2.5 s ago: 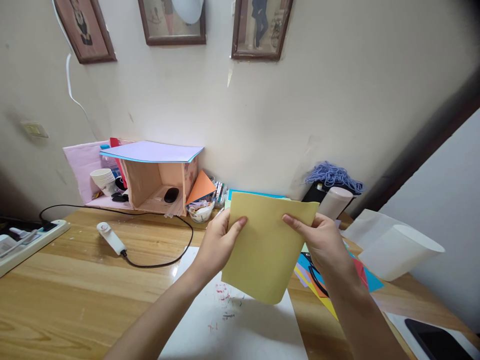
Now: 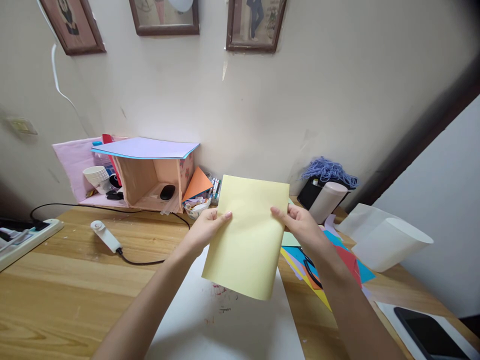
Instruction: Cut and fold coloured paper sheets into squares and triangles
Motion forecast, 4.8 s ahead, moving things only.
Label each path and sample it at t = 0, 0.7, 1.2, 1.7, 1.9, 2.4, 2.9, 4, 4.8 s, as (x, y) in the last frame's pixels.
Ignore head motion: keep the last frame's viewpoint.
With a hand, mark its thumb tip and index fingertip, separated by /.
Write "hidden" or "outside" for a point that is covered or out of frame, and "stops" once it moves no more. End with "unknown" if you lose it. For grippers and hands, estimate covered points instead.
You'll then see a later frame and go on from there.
yellow paper sheet: (247, 235) (239, 222) (247, 213) (239, 202) (237, 200) (235, 197) (241, 193) (240, 190) (236, 206)
left hand: (236, 213)/(239, 219) (226, 205)/(228, 213) (229, 210)/(232, 220) (223, 202)/(215, 215) (220, 201)/(212, 214) (220, 202)/(223, 207) (226, 208)/(228, 204) (222, 206)/(223, 206) (214, 217)/(216, 218)
right hand: (271, 209)/(263, 206) (259, 212)/(252, 221) (265, 211)/(257, 210) (255, 221)/(249, 224) (255, 219)/(250, 228) (255, 223)/(248, 228) (252, 227)/(251, 231) (249, 234)/(247, 236) (244, 234)/(241, 234)

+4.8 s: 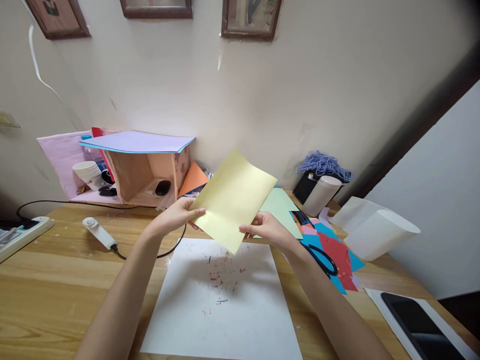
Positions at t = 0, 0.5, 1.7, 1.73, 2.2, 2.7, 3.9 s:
yellow paper sheet: (233, 200) (256, 177) (246, 182) (247, 182) (248, 184) (237, 187) (249, 191)
left hand: (210, 212)/(212, 212) (243, 213)/(242, 217) (242, 218)/(239, 222) (242, 219)/(239, 223) (237, 219)/(232, 226) (222, 217)/(216, 222) (222, 212)/(223, 214)
right hand: (240, 228)/(237, 228) (247, 209)/(243, 218) (243, 220)/(238, 216) (243, 220)/(237, 216) (258, 212)/(257, 216) (287, 197)/(285, 200) (267, 206)/(265, 204)

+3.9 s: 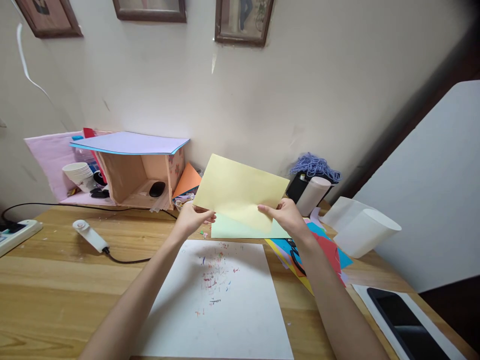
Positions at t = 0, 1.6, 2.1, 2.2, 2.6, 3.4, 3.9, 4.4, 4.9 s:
yellow paper sheet: (241, 192) (238, 223) (237, 246) (234, 248) (228, 281) (234, 302) (233, 303) (234, 304) (247, 292)
left hand: (215, 213)/(216, 215) (210, 208)/(204, 214) (223, 231)/(226, 225) (206, 242)/(211, 227) (173, 273)/(176, 245) (226, 261)/(231, 251) (227, 261)/(232, 249) (226, 261)/(231, 247) (250, 299)/(260, 273)
right hand: (259, 206)/(257, 205) (257, 220)/(260, 225) (238, 229)/(258, 229) (257, 225)/(273, 235) (284, 284)/(300, 294) (274, 256)/(280, 267) (277, 265)/(282, 280) (280, 271)/(281, 279) (394, 321)/(432, 319)

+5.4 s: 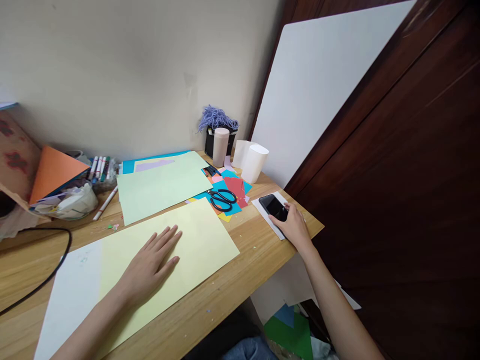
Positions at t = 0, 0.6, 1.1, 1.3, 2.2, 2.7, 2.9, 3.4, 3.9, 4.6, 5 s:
right hand: (270, 216)/(284, 203) (304, 232)/(296, 224) (304, 232)/(296, 223) (305, 232)/(297, 222) (202, 200)/(199, 196) (308, 224)/(302, 216) (310, 231)/(303, 224) (307, 232)/(300, 229) (308, 232)/(300, 227) (296, 221)/(288, 215) (210, 207)/(208, 202)

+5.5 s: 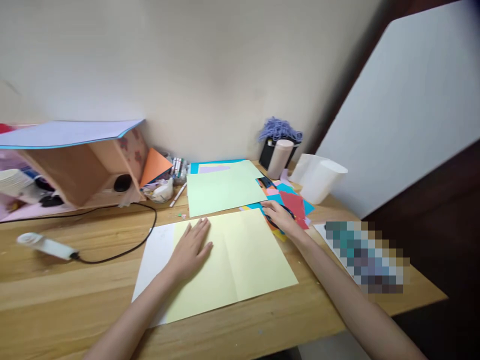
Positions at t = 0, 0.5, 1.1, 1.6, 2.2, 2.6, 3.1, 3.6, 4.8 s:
yellow paper sheet: (225, 260) (225, 260) (215, 259) (217, 259) (216, 259) (213, 254) (209, 237) (210, 238) (184, 240)
right hand: (263, 208)/(260, 205) (258, 220)/(258, 211) (247, 217)/(248, 205) (250, 220)/(250, 213) (252, 225)/(255, 218) (251, 230)/(247, 225) (246, 220)/(242, 215) (248, 220)/(248, 217) (250, 226)/(247, 223)

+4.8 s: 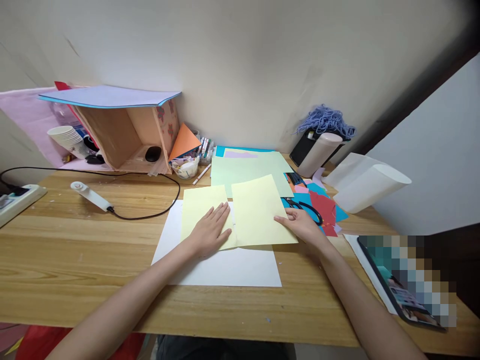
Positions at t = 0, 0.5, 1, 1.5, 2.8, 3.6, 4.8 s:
yellow paper sheet: (205, 216) (205, 219) (204, 221) (200, 255) (206, 219) (238, 182) (235, 178)
yellow paper half sheet: (261, 212) (264, 213) (255, 206) (209, 221) (208, 214) (239, 180) (239, 177)
light green paper sheet: (247, 169) (247, 169) (247, 169) (247, 169) (250, 171) (302, 148) (208, 203)
right hand: (274, 218)/(270, 214) (280, 235)/(276, 230) (270, 220)/(266, 222) (227, 234)/(226, 237) (254, 195)/(253, 198) (335, 163)/(331, 161) (240, 235)/(219, 217)

